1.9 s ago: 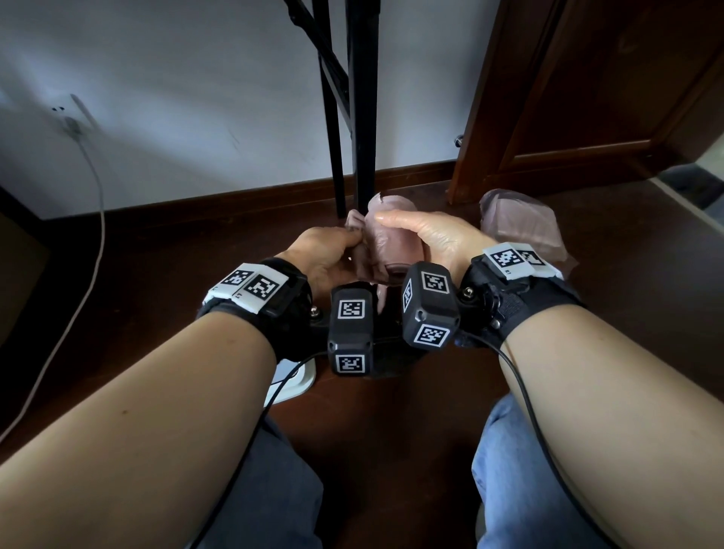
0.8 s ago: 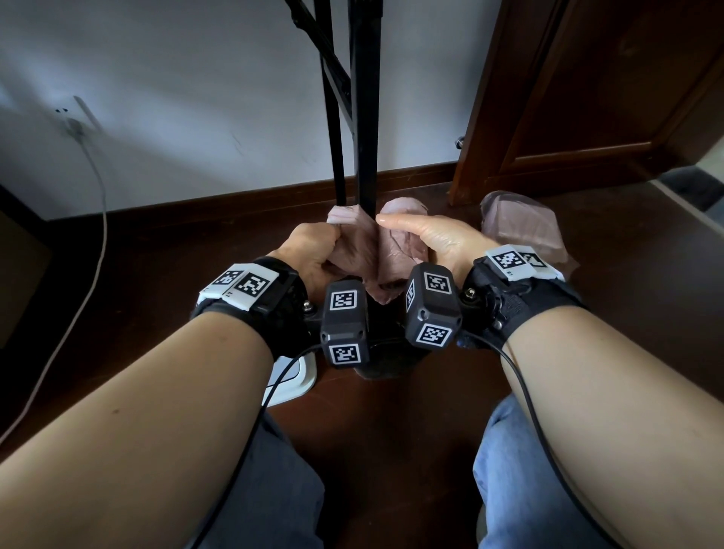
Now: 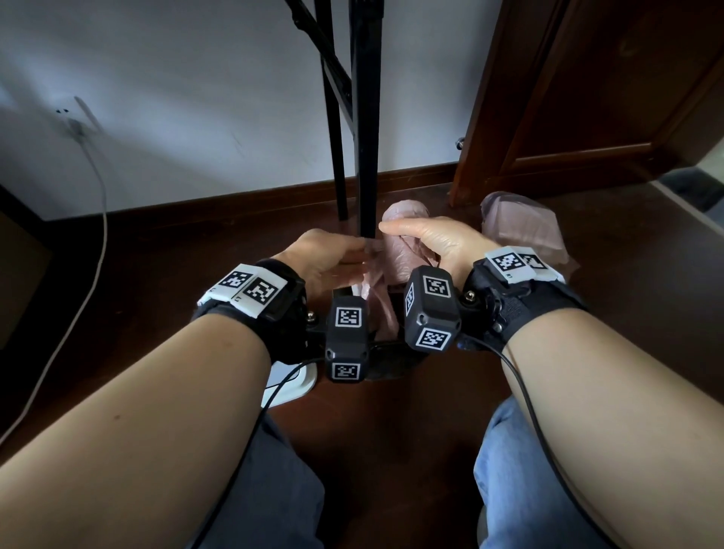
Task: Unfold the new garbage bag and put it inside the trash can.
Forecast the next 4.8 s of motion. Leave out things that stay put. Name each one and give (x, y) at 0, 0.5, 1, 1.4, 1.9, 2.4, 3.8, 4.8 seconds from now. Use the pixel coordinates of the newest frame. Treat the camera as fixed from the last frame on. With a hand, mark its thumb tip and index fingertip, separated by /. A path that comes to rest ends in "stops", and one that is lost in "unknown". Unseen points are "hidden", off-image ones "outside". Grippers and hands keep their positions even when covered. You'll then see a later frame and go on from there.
roll of pink garbage bags: (404, 242) (400, 242) (399, 239) (400, 239) (399, 238) (408, 241) (398, 235) (417, 248)
empty pink garbage bag: (377, 289) (382, 296) (377, 288) (375, 279) (369, 270) (367, 254) (383, 294) (376, 266)
left hand: (372, 245)/(376, 252) (380, 251)/(386, 260) (372, 252)/(380, 250) (358, 242)/(372, 244) (346, 232)/(358, 232) (345, 222)/(360, 224) (375, 234)/(389, 251) (378, 230)/(382, 230)
right hand: (380, 229)/(383, 237) (377, 222)/(399, 244) (378, 224)/(387, 241) (381, 223)/(384, 235) (375, 219)/(382, 237) (370, 223)/(388, 247) (364, 220)/(374, 233) (383, 227)/(398, 240)

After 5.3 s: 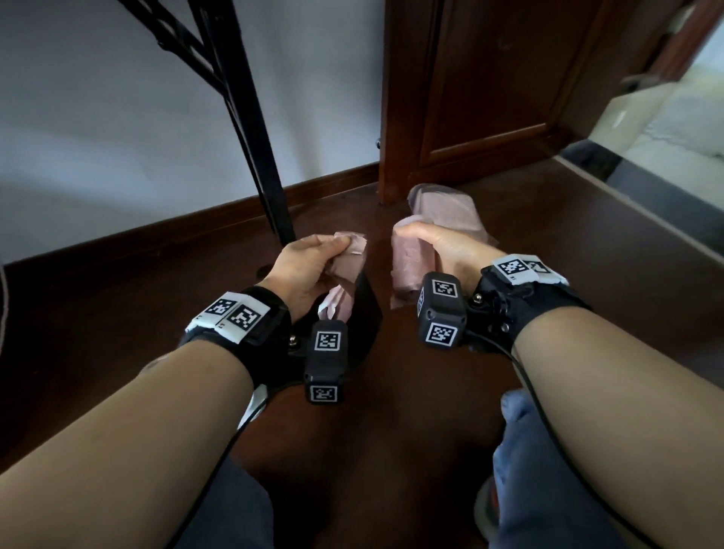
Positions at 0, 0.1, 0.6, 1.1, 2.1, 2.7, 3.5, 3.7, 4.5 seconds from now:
roll of pink garbage bags: (413, 257) (428, 271) (434, 276) (374, 263) (288, 251) (302, 254) (314, 244) (328, 251) (395, 261)
empty pink garbage bag: (344, 277) (358, 283) (375, 318) (339, 302) (292, 295) (311, 322) (312, 316) (316, 317) (334, 319)
left hand: (348, 242)/(352, 245) (363, 245)/(365, 251) (414, 270)/(408, 267) (386, 260)/(377, 270) (305, 234)/(300, 259) (312, 224)/(332, 249) (309, 218)/(329, 245) (328, 229)/(340, 249) (393, 251)/(382, 263)
right hand: (398, 236)/(398, 244) (419, 255)/(419, 260) (423, 268)/(418, 263) (384, 210)/(372, 241) (330, 275)/(313, 216) (349, 239)/(354, 241) (355, 250)/(342, 259) (340, 215)/(349, 235) (384, 273)/(379, 263)

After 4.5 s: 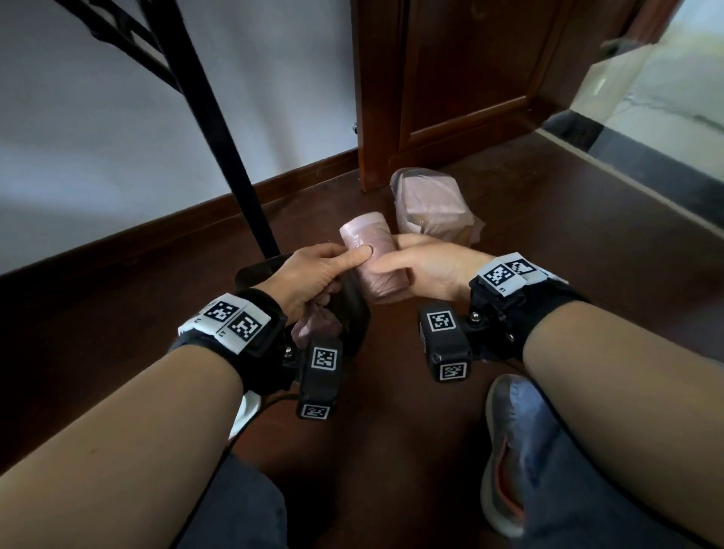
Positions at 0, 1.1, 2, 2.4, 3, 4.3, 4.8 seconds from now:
roll of pink garbage bags: (376, 257) (490, 329) (461, 345) (483, 333) (486, 329) (482, 329) hidden
empty pink garbage bag: (316, 324) hidden hidden (395, 321) (395, 323) (394, 316) (366, 311)
left hand: (372, 247)/(362, 259) (445, 290)/(444, 287) (437, 294)/(441, 297) (436, 296)/(440, 301) (433, 303)/(439, 305) (431, 289)/(438, 290) (402, 259)/(413, 263)
right hand: (365, 271)/(359, 260) (491, 345)/(508, 338) (467, 359)/(477, 346) (473, 342)/(498, 336) (482, 337)/(498, 334) (479, 333)/(499, 320) (455, 289)/(469, 275)

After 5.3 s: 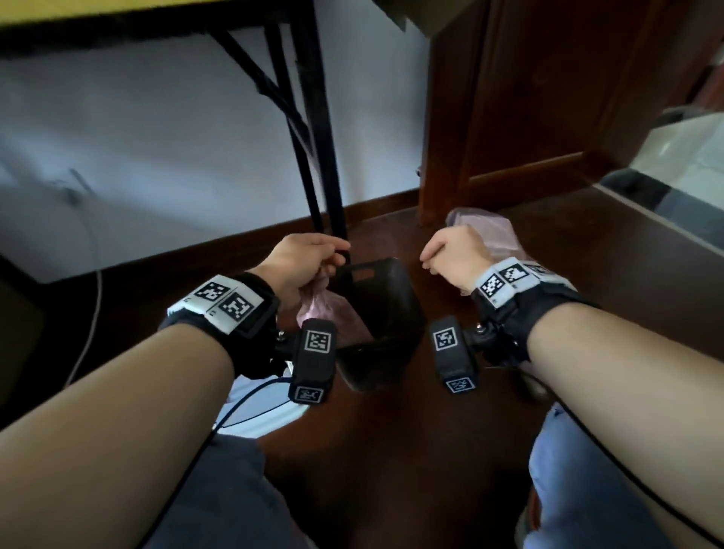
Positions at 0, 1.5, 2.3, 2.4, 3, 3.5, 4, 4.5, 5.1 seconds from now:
empty pink garbage bag: (331, 314) (338, 274) (334, 254) (328, 254) (343, 258) (341, 257) (330, 257) (336, 253) (338, 253)
left hand: (328, 248)/(348, 248) (341, 288)/(336, 242) (327, 240)/(323, 238) (319, 235)/(314, 235) (315, 241)/(320, 230) (327, 237)/(326, 238) (313, 239)/(325, 239) (312, 242)/(322, 234) (279, 241)/(292, 229)
right hand: (433, 261)/(420, 264) (334, 224)/(330, 237) (337, 203)/(339, 225) (327, 212)/(333, 229) (359, 224)/(351, 220) (351, 221)/(355, 223) (322, 243)/(333, 226) (360, 235)/(345, 235) (391, 208)/(387, 216)

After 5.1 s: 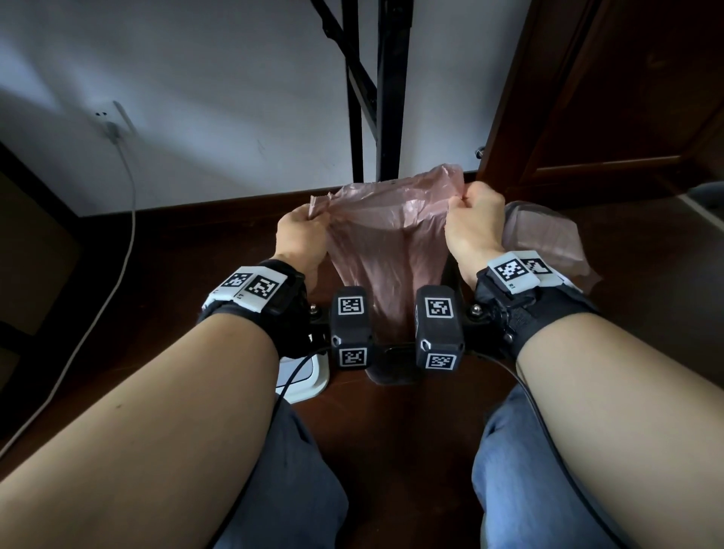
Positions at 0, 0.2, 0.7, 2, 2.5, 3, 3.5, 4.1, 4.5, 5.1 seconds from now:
empty pink garbage bag: (390, 243) (388, 243) (390, 248) (386, 255) (382, 250) (378, 247) (379, 264) (395, 267) (380, 264) (380, 254)
left hand: (325, 219)/(342, 208) (322, 220)/(337, 208) (387, 221)/(380, 229) (366, 213)/(393, 222) (330, 216)/(336, 239) (305, 203)/(315, 215) (339, 218)/(334, 231) (397, 258)/(390, 243) (363, 240)/(362, 245) (377, 238)/(383, 245)
right hand: (461, 199)/(456, 209) (458, 197)/(455, 209) (445, 196)/(446, 211) (421, 244)/(413, 251) (449, 212)/(438, 207) (455, 213)/(441, 205) (441, 201)/(431, 222) (418, 219)/(418, 240) (439, 221)/(441, 211) (395, 237)/(394, 230)

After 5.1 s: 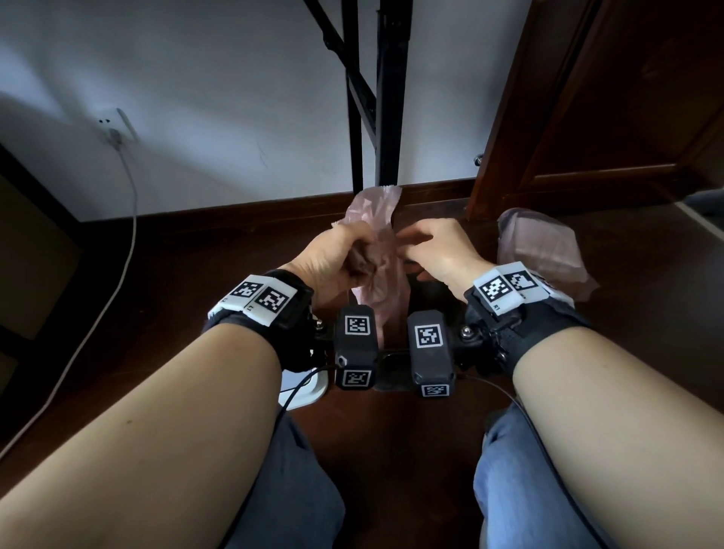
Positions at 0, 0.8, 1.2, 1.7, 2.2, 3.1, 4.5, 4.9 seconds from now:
empty pink garbage bag: (379, 260) (391, 245) (379, 252) (399, 262) (412, 250) (395, 249) (385, 258) (390, 268)
left hand: (375, 245)/(381, 252) (333, 273)/(337, 256) (351, 230)/(367, 244) (401, 254)/(409, 256) (400, 288)/(399, 286) (376, 236)/(373, 242) (342, 244)/(355, 245) (389, 266)/(380, 268)
right hand: (393, 244)/(392, 237) (453, 195)/(445, 197) (432, 228)/(431, 203) (408, 251)/(405, 250) (431, 212)/(428, 210) (391, 248)/(394, 261) (387, 233)/(405, 227) (431, 233)/(423, 228)

